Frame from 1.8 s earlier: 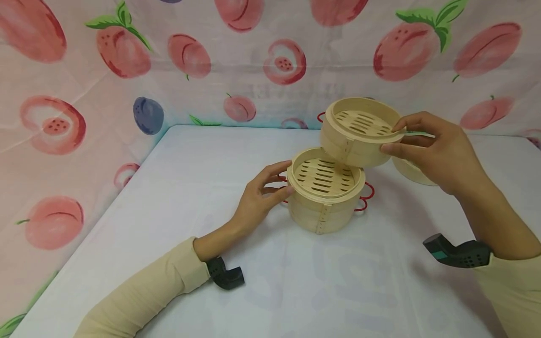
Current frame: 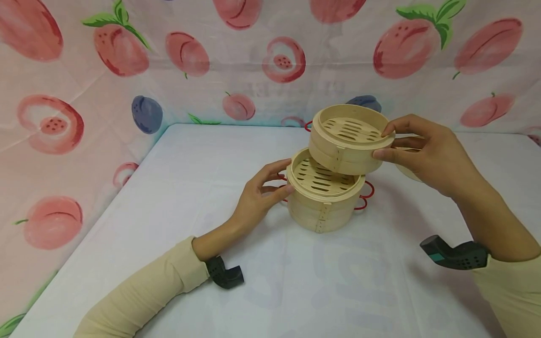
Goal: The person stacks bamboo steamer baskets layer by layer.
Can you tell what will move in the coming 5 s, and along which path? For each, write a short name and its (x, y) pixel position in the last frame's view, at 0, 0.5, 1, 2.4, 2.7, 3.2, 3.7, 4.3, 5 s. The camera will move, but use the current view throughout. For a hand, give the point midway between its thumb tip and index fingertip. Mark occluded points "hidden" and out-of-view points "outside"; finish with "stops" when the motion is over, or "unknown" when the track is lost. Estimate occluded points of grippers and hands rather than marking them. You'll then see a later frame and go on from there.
bamboo steamer basket with red handles: (350, 139) (347, 141) (344, 143) (336, 150) (333, 153) (332, 154) (332, 155) (330, 158) (330, 160)
right hand: (380, 146) (378, 147) (374, 148) (368, 157) (366, 160) (366, 161) (367, 163) (367, 167) (366, 171)

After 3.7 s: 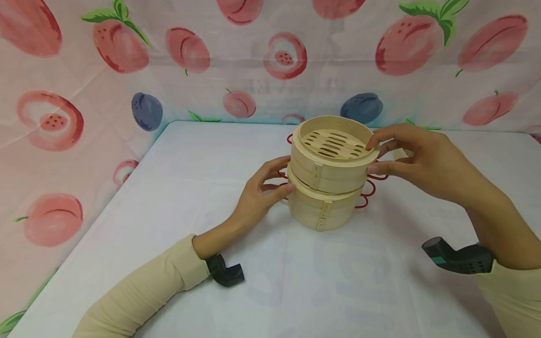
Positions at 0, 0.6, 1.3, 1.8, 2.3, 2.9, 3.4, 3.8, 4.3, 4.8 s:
right hand: (369, 161) (369, 164) (368, 169) (369, 173) (368, 170) (368, 165) (369, 163) stops

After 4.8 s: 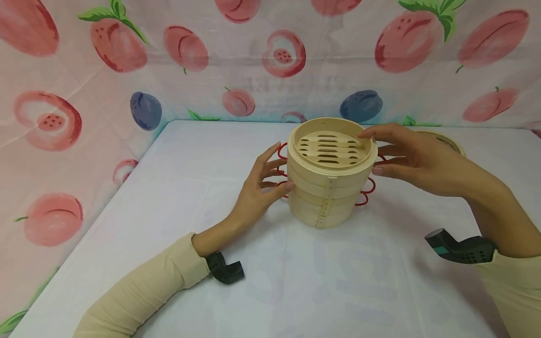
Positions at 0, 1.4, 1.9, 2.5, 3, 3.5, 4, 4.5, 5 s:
right hand: (368, 157) (367, 156) (368, 155) (417, 119) (451, 119) (472, 130) (471, 146) (460, 153) (451, 161)

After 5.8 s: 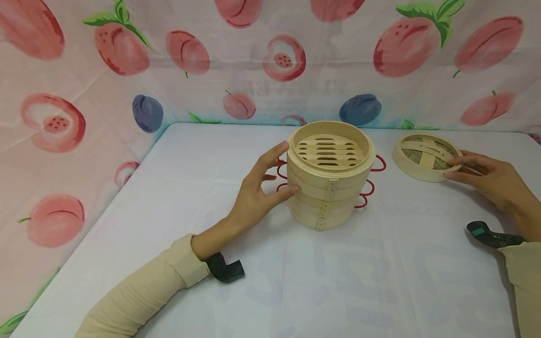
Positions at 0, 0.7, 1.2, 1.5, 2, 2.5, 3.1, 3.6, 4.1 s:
woven bamboo steamer lid: (429, 157) (429, 156) (430, 156) (431, 155) (431, 145) (422, 130) (417, 120) (407, 115) (393, 120)
right hand: (446, 166) (446, 167) (451, 167) (452, 166) (451, 155) (446, 139) (447, 128) (444, 124) (430, 131)

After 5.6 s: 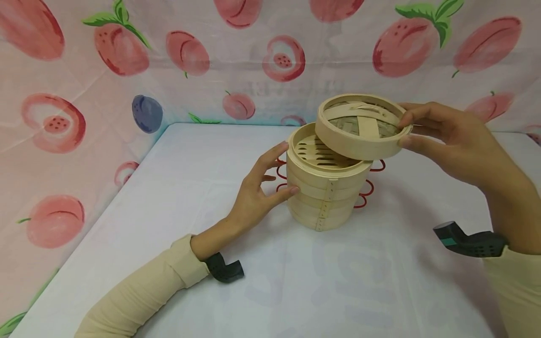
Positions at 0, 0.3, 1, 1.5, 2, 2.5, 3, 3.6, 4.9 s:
woven bamboo steamer lid: (363, 127) (358, 127) (348, 130) (342, 133) (338, 135) (336, 137) (335, 137) (334, 138) (333, 141)
right hand: (399, 135) (392, 137) (383, 139) (378, 141) (374, 143) (373, 143) (373, 144) (373, 146) (371, 151)

